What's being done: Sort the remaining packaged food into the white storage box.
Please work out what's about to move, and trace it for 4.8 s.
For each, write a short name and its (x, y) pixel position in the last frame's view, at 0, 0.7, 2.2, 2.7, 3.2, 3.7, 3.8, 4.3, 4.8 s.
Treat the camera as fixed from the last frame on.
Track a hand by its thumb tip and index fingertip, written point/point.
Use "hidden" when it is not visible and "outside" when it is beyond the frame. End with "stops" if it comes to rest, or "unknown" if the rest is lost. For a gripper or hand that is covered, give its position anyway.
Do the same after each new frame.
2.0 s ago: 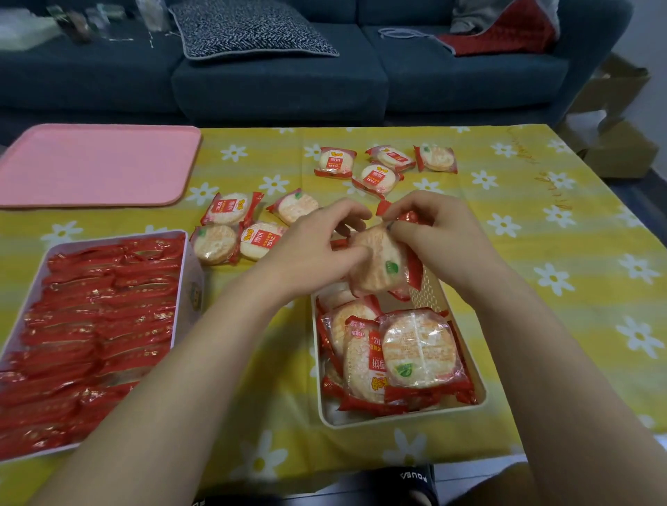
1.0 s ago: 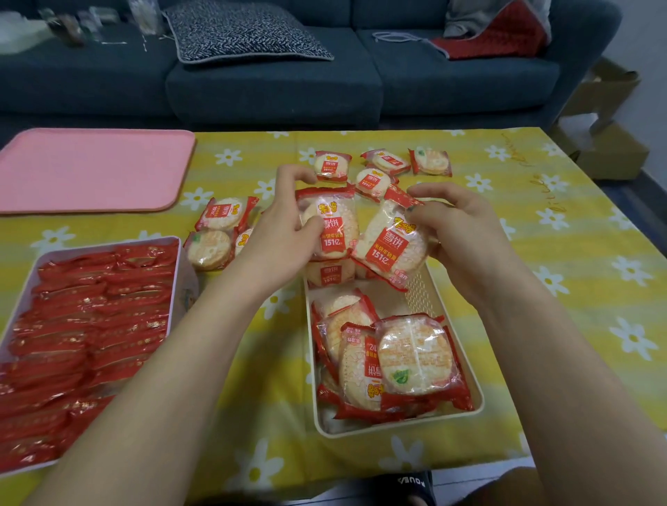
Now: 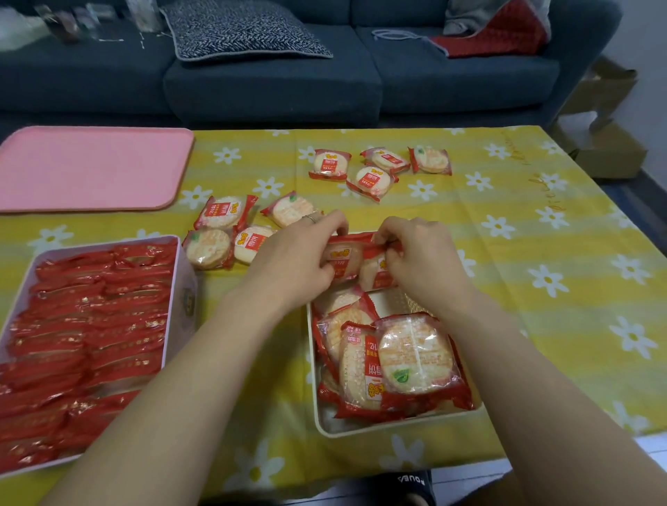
red-wrapped rice cracker packet: (342, 260) (348, 269) hidden (333, 283) (333, 283) (333, 283) (333, 283) (333, 283) hidden
red-wrapped rice cracker packet: (377, 267) (377, 270) (395, 257) (388, 260) (383, 274) stops
red-wrapped rice cracker packet: (340, 303) (340, 303) (340, 303) (340, 303) (341, 306) (355, 253) (356, 256) (346, 231) (342, 278)
left hand: (329, 263)/(344, 231) (330, 269)/(333, 230) (373, 267)/(360, 229) (325, 249)/(324, 237) (351, 287)/(338, 300) (341, 258)/(352, 243) (343, 254)/(359, 239) (337, 228)/(326, 225) (329, 280)/(326, 262)
right hand: (398, 251)/(378, 242) (382, 274)/(395, 247) (385, 287)/(381, 291) (372, 284)/(363, 293) (364, 312)/(356, 299) (369, 223)/(360, 252) (364, 236)/(358, 250) (369, 246)/(366, 229) (361, 277)/(348, 264)

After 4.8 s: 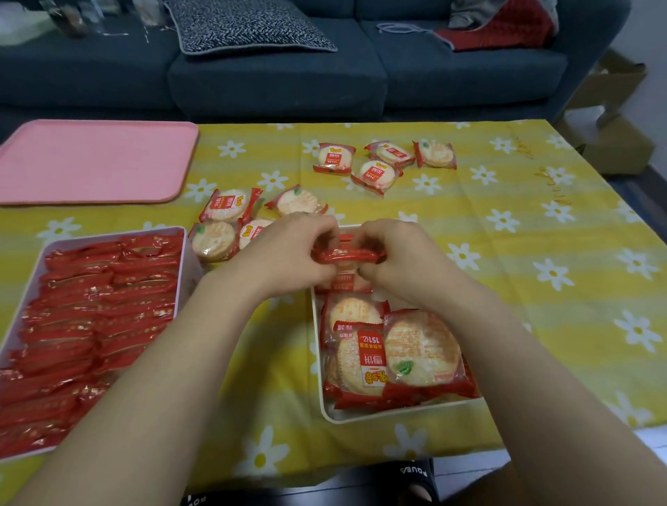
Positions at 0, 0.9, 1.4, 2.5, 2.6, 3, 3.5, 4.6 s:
red-wrapped rice cracker packet: (347, 268) (349, 264) (346, 271) hidden hidden (342, 284) stops
red-wrapped rice cracker packet: (354, 315) (354, 315) (343, 319) (360, 305) (370, 294) (381, 217) (387, 263) (392, 247)
left hand: (334, 271)/(331, 253) (337, 268)/(335, 249) (336, 268)/(338, 247) (353, 276)/(343, 219) (353, 269)/(342, 212) (359, 161)/(356, 215) (366, 238)/(362, 228) (382, 249)/(381, 221)
right hand: (366, 268)/(353, 255) (350, 302)/(339, 294) (347, 319)/(347, 301) (373, 296)/(374, 286) (383, 285)/(382, 273) (394, 204)/(404, 199) (404, 227)/(399, 208) (414, 251)/(409, 227)

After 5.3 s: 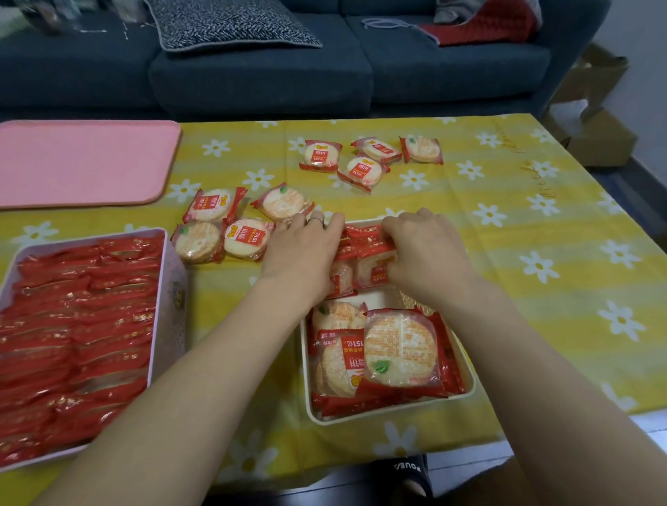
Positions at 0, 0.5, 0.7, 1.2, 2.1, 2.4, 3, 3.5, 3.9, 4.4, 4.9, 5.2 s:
red-wrapped rice cracker packet: (340, 275) (340, 275) (341, 274) (341, 275) (340, 276) (337, 277) (329, 281) (320, 285) (320, 285) (320, 285) hidden hidden
red-wrapped rice cracker packet: (338, 317) (338, 317) (338, 317) (338, 317) (338, 317) (338, 317) (332, 309) (362, 273) (350, 245) (333, 241) (328, 257) (330, 272)
red-wrapped rice cracker packet: (400, 349) (400, 349) (400, 349) (400, 349) (400, 349) (400, 349) (400, 349) (400, 349) (400, 349) (400, 349) (400, 349) (340, 322)
left hand: (325, 274)/(333, 221) (319, 271)/(333, 212) (317, 270)/(331, 214) (318, 272)/(332, 211) (313, 275)/(331, 210) (340, 281)/(325, 201) (328, 281)/(324, 206) (337, 221)/(325, 190) (365, 235)/(354, 225) (321, 221)/(321, 200) (327, 243)/(337, 226) (335, 260)/(347, 242)
right hand: (396, 259)/(390, 244) (380, 274)/(399, 240) (382, 275)/(392, 241) (374, 264)/(382, 259) (380, 289)/(366, 290) (359, 295)/(348, 294) (349, 305)/(340, 283) (378, 257)/(369, 239) (375, 219)/(380, 209) (402, 224)/(396, 234) (352, 332)/(349, 306) (348, 351)/(343, 303)

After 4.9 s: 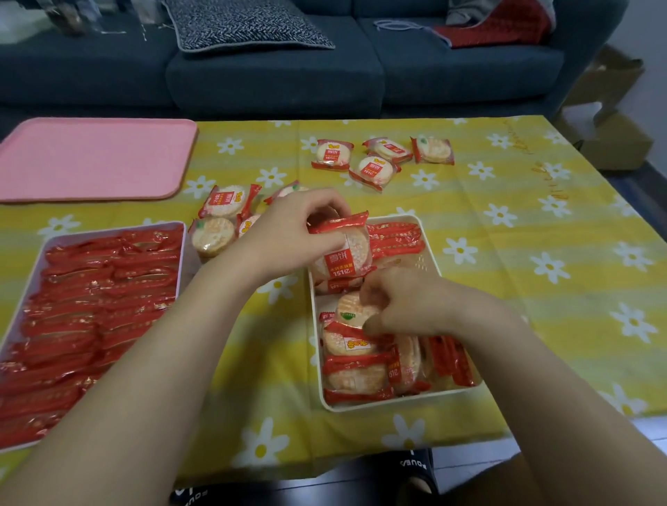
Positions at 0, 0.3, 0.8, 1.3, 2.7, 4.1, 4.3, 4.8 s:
red-wrapped rice cracker packet: (343, 251) (344, 265) (340, 275) (351, 285) (354, 284) (356, 286) (355, 286) (339, 287)
red-wrapped rice cracker packet: (357, 311) (359, 309) (377, 289) (399, 276) (384, 278) (394, 270) stops
left hand: (341, 238)/(351, 222) (349, 255)/(361, 237) (344, 264)/(357, 243) (349, 279)/(353, 242) (343, 285)/(342, 209) (329, 281)/(353, 204) (346, 296)/(348, 200) (337, 286)/(335, 204)
right hand: (364, 325)/(361, 301) (360, 344)/(355, 298) (385, 281)/(379, 275) (420, 246)/(398, 246) (400, 259)/(399, 231) (378, 301)/(373, 294) (369, 307)/(360, 301) (338, 353)/(348, 322)

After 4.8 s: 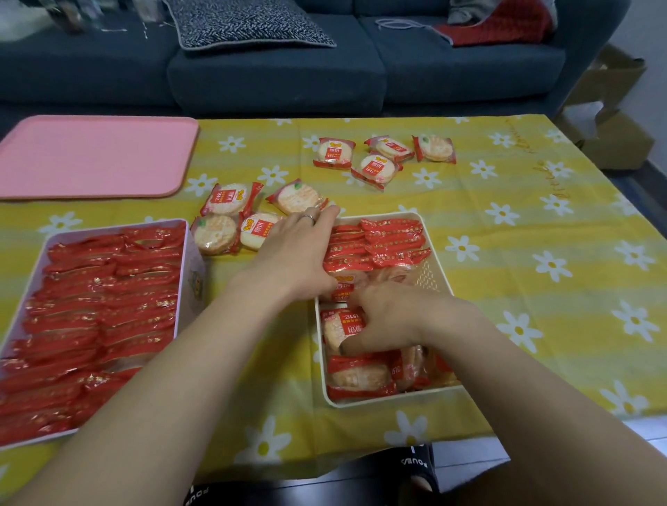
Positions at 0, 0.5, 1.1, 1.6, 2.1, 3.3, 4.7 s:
red-wrapped rice cracker packet: (343, 330) (349, 338) (371, 298) (371, 244) (351, 291) (359, 292) (358, 294)
red-wrapped rice cracker packet: (409, 365) (409, 365) (409, 365) (409, 365) (409, 365) (410, 362) (398, 286)
left hand: (339, 284)/(337, 202) (362, 279)/(344, 203) (364, 237)/(340, 194) (363, 246)/(360, 218) (343, 287)/(350, 268) (338, 287)/(346, 207) (367, 294)/(352, 206)
right hand: (340, 351)/(350, 320) (352, 366)/(360, 325) (384, 304)/(384, 286) (383, 274)/(384, 254) (364, 283)/(370, 269) (397, 334)/(382, 310) (411, 275)/(401, 261)

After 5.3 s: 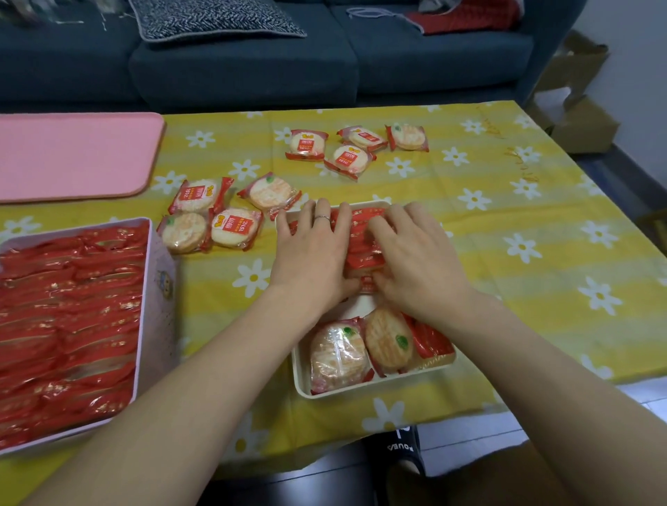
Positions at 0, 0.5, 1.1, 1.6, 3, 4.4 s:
red-wrapped rice cracker packet: (339, 356) (339, 356) (339, 356) (339, 356) (350, 293) (341, 299)
left hand: (365, 277)/(343, 197) (370, 274)/(346, 203) (361, 273)/(384, 220) (361, 280)/(375, 221) (324, 221)/(316, 205) (316, 285)/(321, 197)
right hand: (387, 271)/(383, 244) (372, 286)/(368, 272) (363, 290)/(358, 282) (361, 292)/(360, 289) (343, 269)/(345, 249) (352, 305)/(358, 287)

